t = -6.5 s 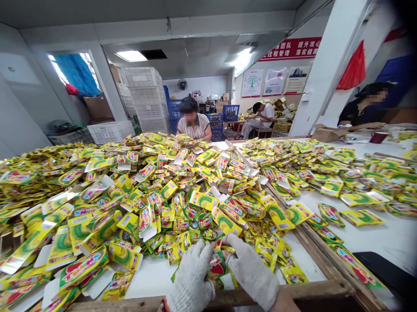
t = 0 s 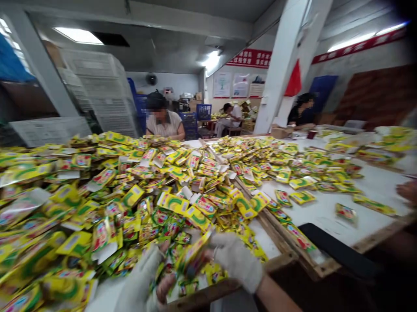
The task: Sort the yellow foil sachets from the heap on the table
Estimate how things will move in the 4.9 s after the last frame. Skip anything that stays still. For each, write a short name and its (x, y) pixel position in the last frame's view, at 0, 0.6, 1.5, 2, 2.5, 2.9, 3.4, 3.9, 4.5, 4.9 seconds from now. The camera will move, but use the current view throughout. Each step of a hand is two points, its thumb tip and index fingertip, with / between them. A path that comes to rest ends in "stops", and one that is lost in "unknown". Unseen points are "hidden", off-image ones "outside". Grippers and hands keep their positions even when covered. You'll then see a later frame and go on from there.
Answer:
bunch of yellow and green sachets: hidden hidden (200, 244) (198, 247) (182, 250) (190, 244) (182, 255) (188, 252) (187, 245) (187, 265)
yellow watermelon-print carton: (103, 237) (103, 237) (103, 237) (103, 237) (103, 237) (103, 237) (103, 237) (95, 238) (150, 262) (167, 279)
left hand: (161, 269)/(159, 247) (139, 263)/(153, 237) (160, 255)/(157, 259) (157, 246)/(158, 245) (177, 253)/(175, 253) (169, 250)/(167, 248) (174, 257)/(169, 261) (106, 247)/(121, 229) (140, 283)/(152, 246) (155, 295)/(168, 254)
right hand: (208, 246)/(212, 249) (194, 262)/(185, 243) (201, 240)/(202, 242) (197, 247)/(199, 248) (184, 244)/(186, 250) (189, 243)/(197, 252) (182, 263)/(185, 254) (186, 247)/(189, 236) (185, 239)/(187, 231) (187, 259)/(183, 254)

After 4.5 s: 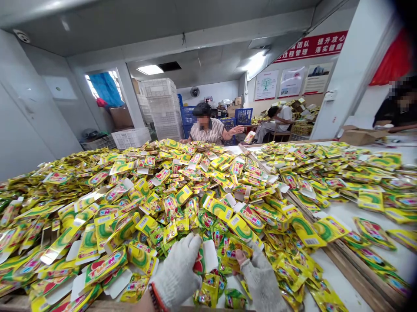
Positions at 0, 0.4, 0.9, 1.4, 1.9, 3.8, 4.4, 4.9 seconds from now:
bunch of yellow and green sachets: (235, 254) (236, 275) (237, 271) (237, 278) hidden hidden hidden hidden
yellow watermelon-print carton: (201, 258) (217, 281) (223, 283) (226, 284) (227, 290) hidden hidden hidden
bunch of yellow and green sachets: hidden hidden hidden hidden hidden hidden (219, 265) (256, 263)
left hand: (192, 274)/(200, 243) (205, 292)/(214, 256) (212, 299)/(220, 263) (210, 300)/(220, 265) (225, 307)/(227, 267) unknown
right hand: (235, 247)/(234, 239) (237, 268)/(231, 262) (236, 268)/(230, 259) (239, 271)/(241, 288) (229, 288)/(233, 302) (234, 262)/(226, 256) (229, 270)/(230, 269) (262, 261)/(255, 252)

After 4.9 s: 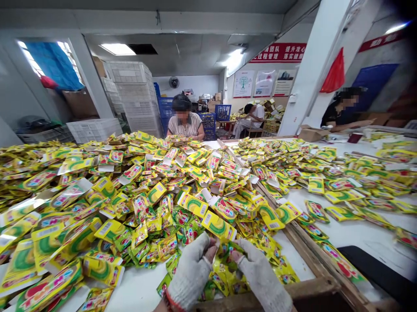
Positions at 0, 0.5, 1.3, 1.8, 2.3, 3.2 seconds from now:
yellow watermelon-print carton: hidden (219, 241) (208, 267) (210, 270) (230, 228) hidden
left hand: (218, 247)/(217, 244) (217, 240)/(218, 241) (190, 290)/(204, 248) (190, 287)/(201, 248) (199, 247)/(202, 231) (201, 245)/(195, 251)

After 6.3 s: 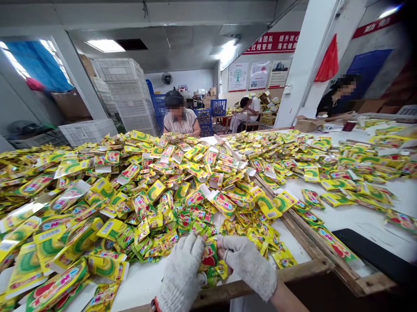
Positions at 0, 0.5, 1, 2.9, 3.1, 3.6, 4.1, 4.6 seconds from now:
bunch of yellow and green sachets: hidden hidden hidden hidden (227, 228) (219, 244) (221, 238) hidden
yellow watermelon-print carton: (194, 198) (194, 198) (194, 198) (191, 194) (203, 226) (199, 251) (205, 247) (212, 264)
left hand: (192, 272)/(204, 237) (210, 262)/(207, 264) (198, 226)/(206, 219) (194, 197)/(195, 190) (198, 222)/(201, 222) (185, 266)/(196, 233) (192, 265)/(201, 232) (206, 278)/(211, 250)
right hand: (219, 251)/(217, 259) (212, 262)/(211, 261) (245, 216)/(241, 211) unknown

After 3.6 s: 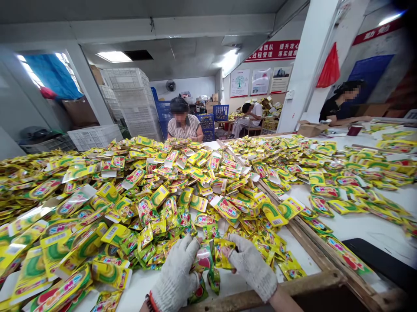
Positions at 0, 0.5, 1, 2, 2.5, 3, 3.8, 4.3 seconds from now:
yellow watermelon-print carton: (203, 259) (209, 255) (217, 273) hidden hidden hidden hidden hidden
bunch of yellow and green sachets: hidden hidden hidden hidden (222, 245) (235, 245) (244, 240) hidden
yellow watermelon-print carton: hidden hidden hidden hidden hidden hidden (216, 232) (222, 260)
left hand: (188, 275)/(199, 240) (196, 274)/(204, 238) (210, 288)/(215, 258) (206, 230)/(203, 231) (222, 247)/(216, 246) unknown
right hand: (221, 247)/(219, 243) (227, 245)/(224, 245) (218, 275)/(224, 284) (260, 247)/(264, 245) (221, 243)/(228, 253) (231, 242)/(229, 236) (241, 233)/(241, 234) unknown

